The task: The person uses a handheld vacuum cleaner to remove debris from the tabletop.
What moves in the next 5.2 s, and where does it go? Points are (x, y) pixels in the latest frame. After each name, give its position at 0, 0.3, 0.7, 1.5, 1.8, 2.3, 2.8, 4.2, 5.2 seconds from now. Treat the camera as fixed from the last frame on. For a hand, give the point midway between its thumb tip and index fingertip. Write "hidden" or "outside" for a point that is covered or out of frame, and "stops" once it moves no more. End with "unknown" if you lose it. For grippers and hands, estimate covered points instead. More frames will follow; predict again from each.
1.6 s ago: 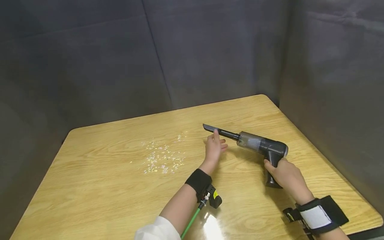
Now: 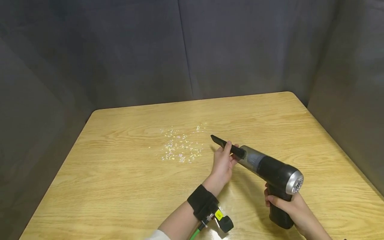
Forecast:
black handheld vacuum cleaner: (266, 168) (264, 171) (263, 171) (249, 149) (242, 140) (238, 139) (238, 141) (239, 147) (234, 146)
left hand: (229, 141) (230, 143) (230, 142) (227, 130) (222, 127) (219, 126) (219, 128) (217, 133) (212, 133)
right hand: (263, 188) (258, 190) (255, 190) (246, 169) (240, 161) (236, 159) (236, 161) (237, 167) (231, 167)

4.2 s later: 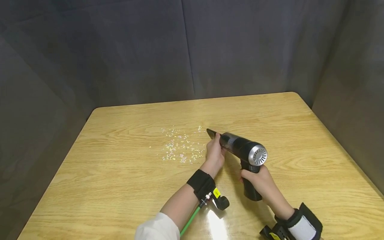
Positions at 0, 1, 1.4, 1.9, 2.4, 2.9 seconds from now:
black handheld vacuum cleaner: (242, 148) (236, 147) (235, 145) (235, 145) (230, 144) (240, 151)
left hand: (219, 134) (214, 133) (214, 132) (214, 132) (210, 132) (216, 136)
right hand: (239, 169) (233, 169) (232, 166) (232, 166) (229, 165) (237, 171)

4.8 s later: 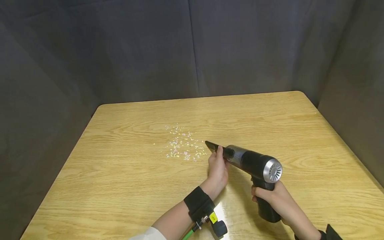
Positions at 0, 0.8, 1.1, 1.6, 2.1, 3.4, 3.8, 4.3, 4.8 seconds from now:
black handheld vacuum cleaner: (252, 163) (258, 168) (259, 171) (256, 169) (251, 166) (256, 173) (253, 171) (251, 170) (246, 166)
left hand: (222, 146) (225, 151) (225, 154) (222, 152) (220, 150) (221, 156) (219, 155) (217, 154) (215, 151)
right hand: (249, 182) (256, 187) (258, 191) (254, 189) (249, 186) (256, 192) (253, 191) (250, 190) (244, 187)

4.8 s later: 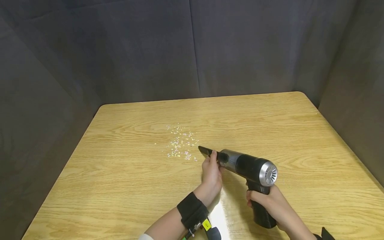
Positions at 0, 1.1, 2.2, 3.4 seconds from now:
black handheld vacuum cleaner: (247, 166) (240, 157) (230, 147) (230, 149)
left hand: (216, 151) (213, 143) (208, 135) (207, 137)
right hand: (244, 186) (236, 178) (227, 168) (230, 171)

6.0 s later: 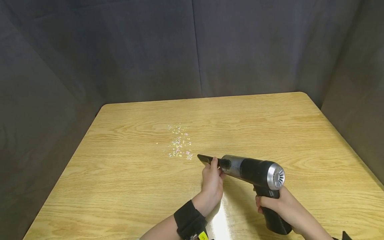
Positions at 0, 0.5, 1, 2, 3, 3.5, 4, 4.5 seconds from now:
black handheld vacuum cleaner: (251, 171) (247, 171) (242, 172) (234, 169) (225, 168) (220, 168) (215, 167) (207, 164)
left hand: (217, 156) (213, 156) (210, 156) (206, 154) (197, 154) (193, 155) (189, 154) (183, 153)
right hand: (252, 189) (246, 190) (242, 190) (235, 188) (227, 187) (222, 189) (217, 186) (210, 183)

